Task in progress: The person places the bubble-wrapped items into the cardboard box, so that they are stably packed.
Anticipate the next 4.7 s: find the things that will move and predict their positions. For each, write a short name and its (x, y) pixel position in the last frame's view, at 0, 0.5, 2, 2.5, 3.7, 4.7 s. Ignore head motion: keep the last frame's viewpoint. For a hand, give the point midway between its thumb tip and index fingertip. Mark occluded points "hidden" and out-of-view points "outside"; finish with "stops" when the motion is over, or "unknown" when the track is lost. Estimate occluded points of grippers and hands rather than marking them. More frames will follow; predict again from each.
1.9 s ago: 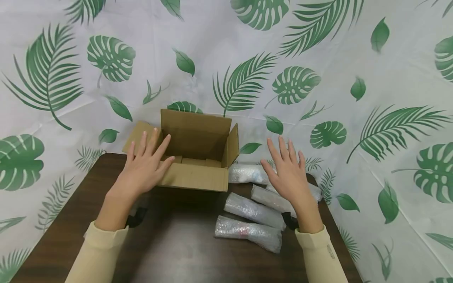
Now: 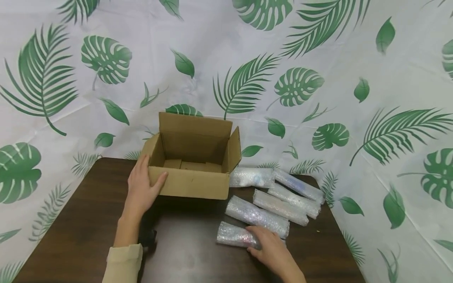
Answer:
bubble-wrapped item with pink-red marking: (248, 238) (250, 223) (185, 150) (184, 165) hidden hidden
right hand: (249, 238) (253, 224) (192, 148) (187, 163) (181, 165) (245, 197)

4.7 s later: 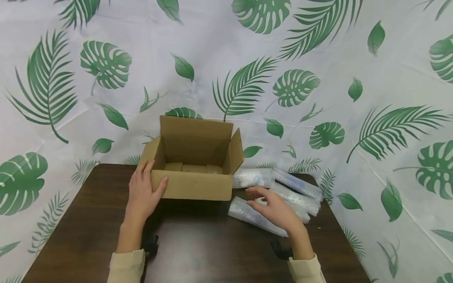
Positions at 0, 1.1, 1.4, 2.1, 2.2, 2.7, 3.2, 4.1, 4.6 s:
bubble-wrapped lavender item: (258, 218) (254, 215) (255, 216) (256, 214) (259, 213) (277, 184) (279, 144) (202, 117) (190, 152)
right hand: (248, 197) (251, 215) (252, 218) (254, 212) (256, 209) (277, 182) (281, 145) (204, 118) (191, 149)

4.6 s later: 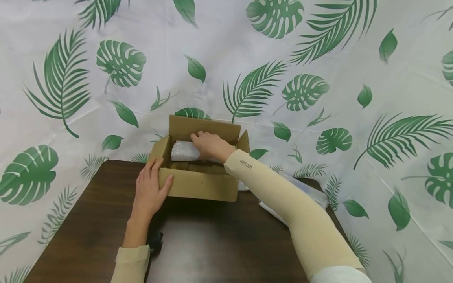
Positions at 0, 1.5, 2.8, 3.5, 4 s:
bubble-wrapped lavender item: (198, 152) (203, 166) stops
bubble-wrapped pale peach item: (272, 211) (272, 211) (287, 212) stops
right hand: (199, 149) (220, 143) (284, 212) stops

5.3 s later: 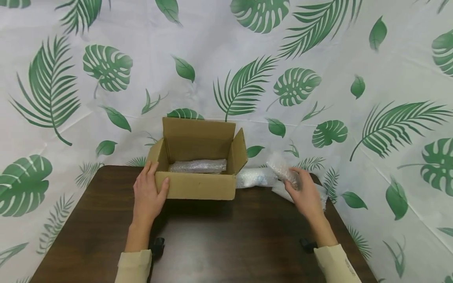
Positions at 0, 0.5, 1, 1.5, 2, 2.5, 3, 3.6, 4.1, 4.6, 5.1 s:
bubble-wrapped pale peach item: (290, 175) (284, 150) (259, 131) (209, 119) (192, 151) (190, 169) (192, 171) (196, 172) stops
bubble-wrapped white item: (285, 192) (285, 192) (285, 192) (285, 192) (285, 192) (285, 192) (285, 192) (285, 192) (285, 192) (285, 192) (298, 197)
right hand: (290, 175) (284, 151) (260, 132) (216, 123) (193, 150) (192, 168) (200, 174) (202, 167) (248, 161) (282, 186) (291, 194)

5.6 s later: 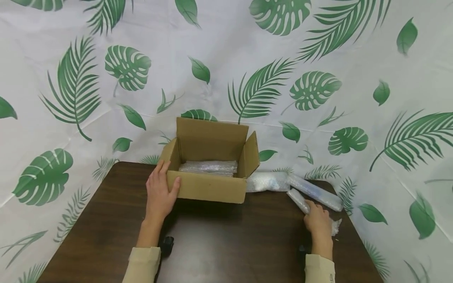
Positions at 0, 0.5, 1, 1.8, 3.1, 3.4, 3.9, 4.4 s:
bubble-wrapped white item: (311, 211) (313, 214) (313, 203) (305, 152) (199, 150) (201, 156) (204, 166) (204, 166)
right hand: (311, 207) (312, 211) (316, 201) (306, 150) (204, 147) (202, 151) (206, 157) (209, 148)

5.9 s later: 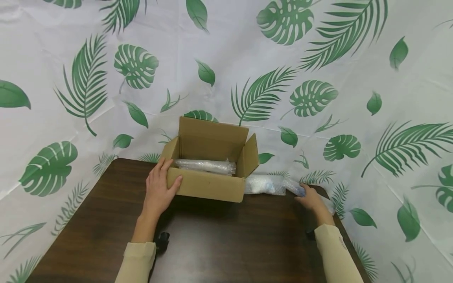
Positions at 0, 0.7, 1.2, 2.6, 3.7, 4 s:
bubble-wrapped blue item: (306, 194) (306, 194) (305, 194) (312, 177) (253, 135) (219, 147)
right hand: (301, 190) (308, 196) (309, 195) (313, 178) (256, 135) (222, 147)

